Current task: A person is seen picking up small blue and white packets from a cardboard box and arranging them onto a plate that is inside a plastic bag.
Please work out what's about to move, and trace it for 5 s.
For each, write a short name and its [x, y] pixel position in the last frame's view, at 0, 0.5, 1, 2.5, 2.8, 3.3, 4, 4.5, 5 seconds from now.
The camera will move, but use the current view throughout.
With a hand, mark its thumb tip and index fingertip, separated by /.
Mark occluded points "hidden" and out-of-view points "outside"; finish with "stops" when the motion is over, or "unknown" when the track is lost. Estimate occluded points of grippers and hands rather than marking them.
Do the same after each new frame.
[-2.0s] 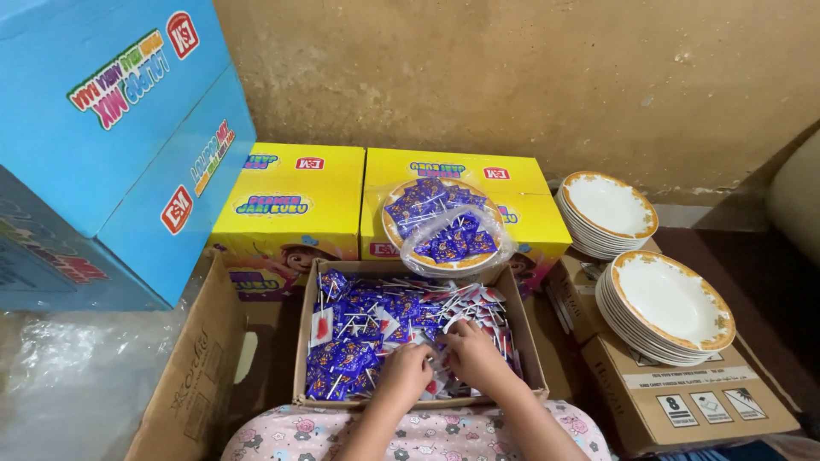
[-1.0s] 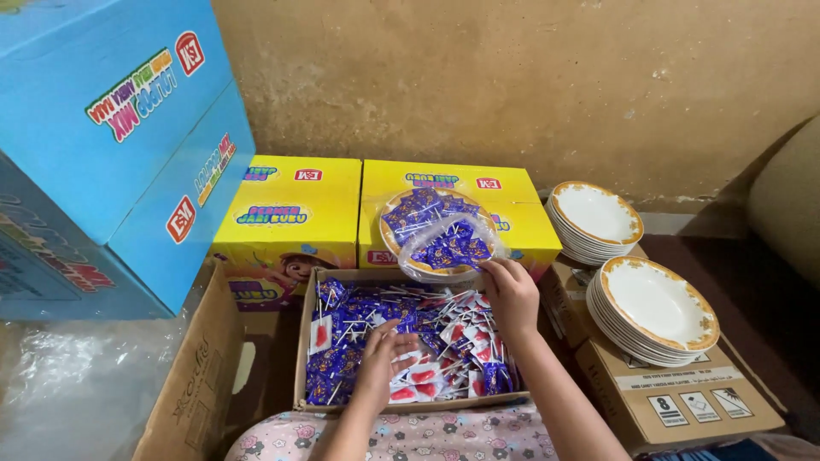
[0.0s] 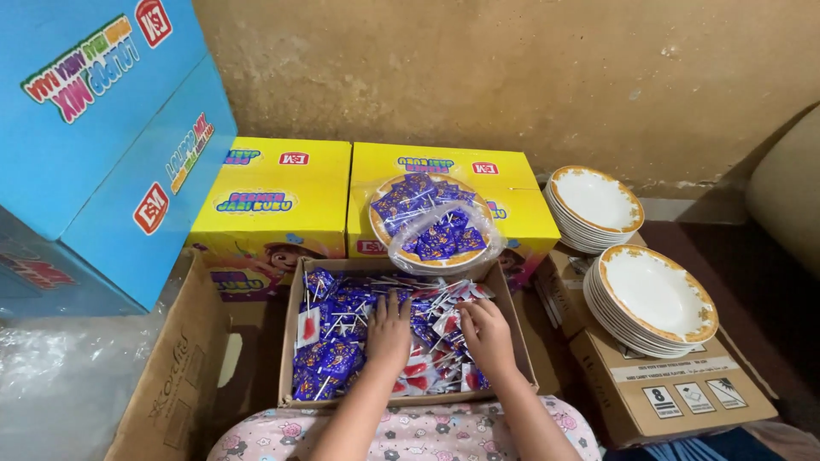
blue and white lollipop packet: hidden [421, 332] [505, 256] hidden hidden hidden hidden hidden hidden
blue and white lollipop packet: hidden hidden hidden [402, 331] [390, 326] [467, 254] [463, 225] hidden hidden
blue and white lollipop packet: hidden hidden hidden hidden hidden hidden hidden [424, 368] [390, 331]
left hand: [404, 327]/[408, 302] [411, 334]/[417, 328] [414, 346]/[421, 336] [404, 340]/[402, 330] [396, 330]/[405, 332] [405, 339]/[420, 338] [410, 346]/[422, 340] [427, 382]/[430, 362] [392, 325]/[402, 329]
right hand: [462, 310]/[455, 307] [433, 331]/[428, 317] [501, 266]/[504, 258] [455, 332]/[448, 314] [416, 361]/[398, 341] [482, 270]/[478, 262] [466, 238]/[461, 228] [471, 282]/[461, 272] [428, 358]/[416, 339]

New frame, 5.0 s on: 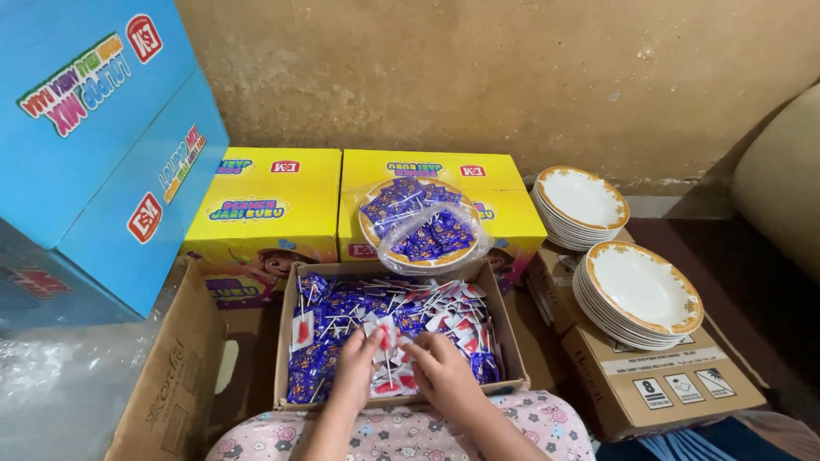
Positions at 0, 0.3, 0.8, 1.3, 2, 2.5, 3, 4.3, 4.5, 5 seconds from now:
blue and white lollipop packet: [381, 334] [386, 351] [400, 349] [444, 262] hidden hidden hidden hidden hidden hidden
blue and white lollipop packet: hidden hidden hidden hidden hidden hidden [397, 335] [466, 242] [456, 228] hidden
left hand: [382, 328]/[392, 332] [383, 340]/[394, 333] [391, 342]/[398, 332] [390, 339]/[403, 332] [414, 388]/[413, 370] [422, 396]/[412, 363] [385, 332]/[392, 319] [395, 334]/[397, 317] [394, 338]/[400, 323] [417, 388]/[421, 369]
right hand: [418, 359]/[404, 341] [403, 369]/[385, 352] [394, 380]/[398, 344] [455, 268]/[453, 260] [441, 283]/[437, 276] [423, 330]/[422, 325] [418, 343]/[409, 326] [470, 242]/[472, 244] [457, 238]/[460, 236] [454, 292]/[451, 286]

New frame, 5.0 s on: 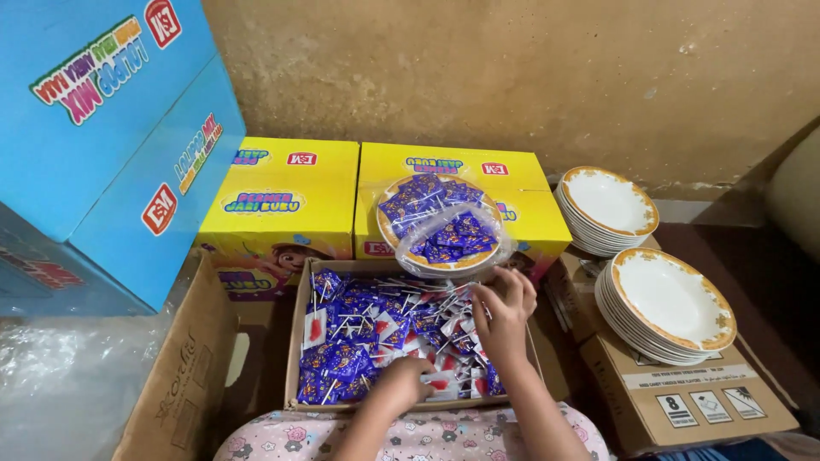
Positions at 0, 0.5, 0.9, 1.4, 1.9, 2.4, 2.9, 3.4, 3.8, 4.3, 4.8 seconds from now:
blue and white lollipop packet: [438, 383] [405, 332] [429, 330] [482, 271] [456, 245] [461, 232] hidden hidden hidden hidden hidden
blue and white lollipop packet: hidden hidden hidden [419, 351] [423, 349] [425, 350] [422, 349] [422, 329] [448, 259] hidden hidden
blue and white lollipop packet: hidden hidden hidden hidden hidden hidden hidden [412, 375] [410, 371] [412, 359] [459, 295]
left hand: [431, 394]/[435, 374] [405, 339]/[405, 332] [418, 345]/[418, 342] [419, 347]/[422, 341] [420, 346]/[423, 342] [420, 363]/[426, 348] [420, 364]/[425, 363] [400, 339]/[398, 332] [393, 335]/[392, 327] [379, 330]/[381, 325] [394, 333]/[400, 328]
right hand: [474, 296]/[471, 291] [424, 352]/[426, 324] [442, 343]/[440, 342] [498, 283]/[495, 278] [461, 254]/[461, 252] [462, 251]/[452, 232] [479, 328]/[462, 314] [435, 342]/[434, 332] [465, 270]/[457, 259] [462, 303]/[442, 282] [471, 300]/[469, 293]

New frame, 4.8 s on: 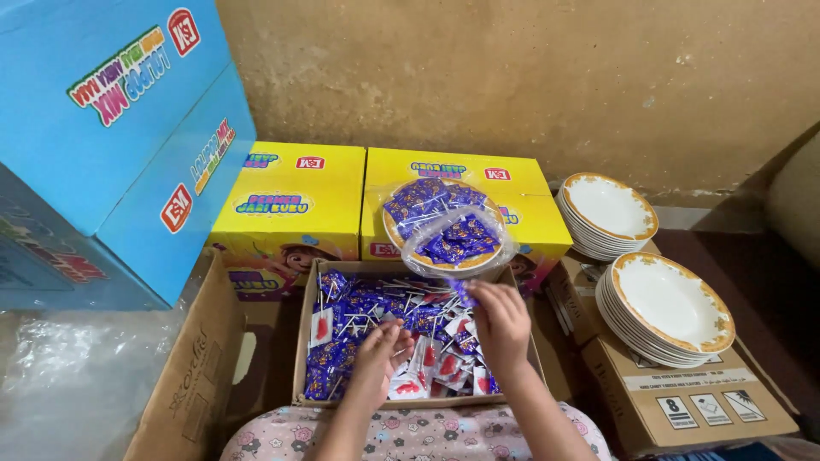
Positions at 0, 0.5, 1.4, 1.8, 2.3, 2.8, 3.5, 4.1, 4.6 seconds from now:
blue and white lollipop packet: [461, 293] [481, 227] hidden hidden hidden hidden hidden hidden hidden
blue and white lollipop packet: hidden hidden hidden [434, 367] [416, 348] [477, 229] hidden hidden hidden
left hand: [398, 330]/[403, 326] [402, 336]/[408, 327] [441, 388]/[417, 352] [431, 371]/[434, 364] [397, 332]/[406, 333] [398, 333]/[406, 324] [387, 260]/[396, 244] [402, 253]/[395, 248] [394, 264]/[387, 251]
right hand: [473, 298]/[472, 291] [488, 234]/[486, 224] [449, 346]/[442, 341] [442, 360]/[432, 352] [426, 357]/[431, 346] [485, 249]/[483, 228] [518, 255]/[515, 244] [488, 270]/[490, 257] [489, 265]/[501, 253]

